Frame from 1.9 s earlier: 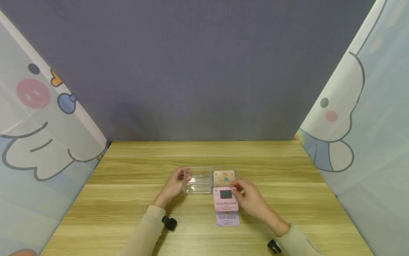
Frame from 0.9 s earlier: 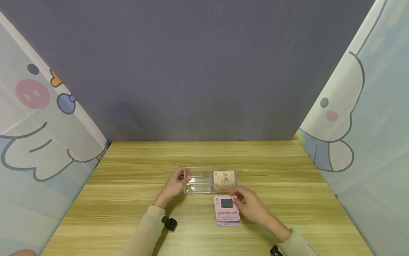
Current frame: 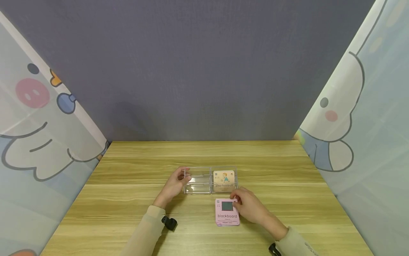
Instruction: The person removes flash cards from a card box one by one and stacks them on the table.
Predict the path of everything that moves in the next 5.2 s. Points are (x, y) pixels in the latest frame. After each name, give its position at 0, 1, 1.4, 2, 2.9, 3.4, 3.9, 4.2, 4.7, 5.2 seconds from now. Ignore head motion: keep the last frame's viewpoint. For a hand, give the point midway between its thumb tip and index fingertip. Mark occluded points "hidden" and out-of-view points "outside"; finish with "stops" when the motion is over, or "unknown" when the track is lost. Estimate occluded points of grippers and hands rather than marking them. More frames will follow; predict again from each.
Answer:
right hand: (232, 206) (232, 211) (234, 205) (235, 197) (235, 182) (233, 178) (230, 175) stops

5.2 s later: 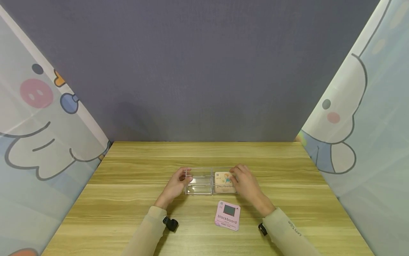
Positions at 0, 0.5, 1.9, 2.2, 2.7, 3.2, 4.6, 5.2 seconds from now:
orange play football flash card: (226, 182) (226, 182) (227, 176) (228, 174) (228, 173) (229, 175) (228, 183) (227, 189)
right hand: (230, 179) (230, 178) (234, 173) (235, 172) (235, 171) (235, 171) (234, 178) (233, 183)

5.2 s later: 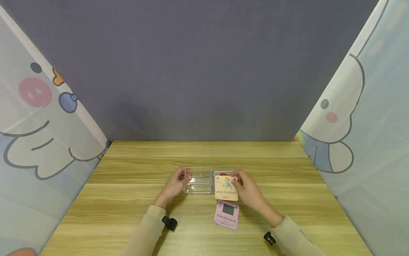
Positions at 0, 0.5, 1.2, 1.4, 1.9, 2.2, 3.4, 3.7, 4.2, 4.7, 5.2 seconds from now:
orange play football flash card: (226, 188) (227, 193) (228, 197) (227, 198) (228, 202) (227, 204) (227, 213) stops
right hand: (232, 182) (232, 187) (233, 191) (232, 192) (232, 196) (231, 199) (230, 207) (230, 209) (230, 210) (231, 206) (232, 198)

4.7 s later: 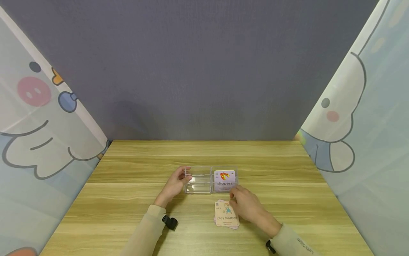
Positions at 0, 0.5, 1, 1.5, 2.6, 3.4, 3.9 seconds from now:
right hand: (231, 205) (232, 198) (234, 188) (235, 179) (232, 174) (229, 177) (230, 177)

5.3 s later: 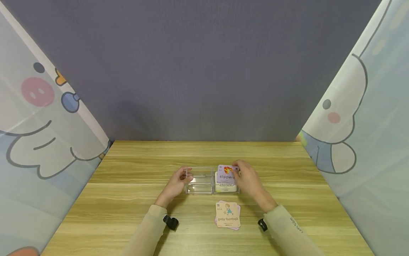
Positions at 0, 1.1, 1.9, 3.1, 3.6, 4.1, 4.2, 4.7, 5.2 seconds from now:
purple slippers flash card: (227, 174) (226, 172) (228, 171) (224, 178) (224, 182) (225, 185) (225, 187) (226, 191) (227, 196)
right hand: (233, 172) (232, 169) (234, 167) (230, 174) (231, 177) (230, 181) (230, 182) (231, 187) (233, 192)

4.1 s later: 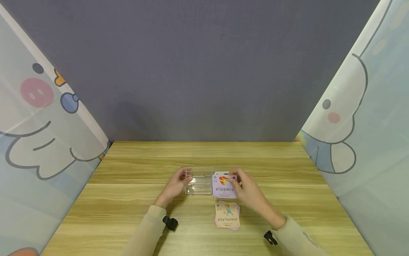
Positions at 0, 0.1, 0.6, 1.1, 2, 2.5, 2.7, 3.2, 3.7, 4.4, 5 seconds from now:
purple slippers flash card: (224, 186) (224, 187) (225, 191) (227, 196) (227, 204) (227, 205) (227, 207) (227, 210) (227, 212) stops
right hand: (230, 182) (230, 183) (231, 187) (233, 192) (231, 199) (230, 200) (231, 202) (230, 204) (230, 206) (232, 209) (230, 211)

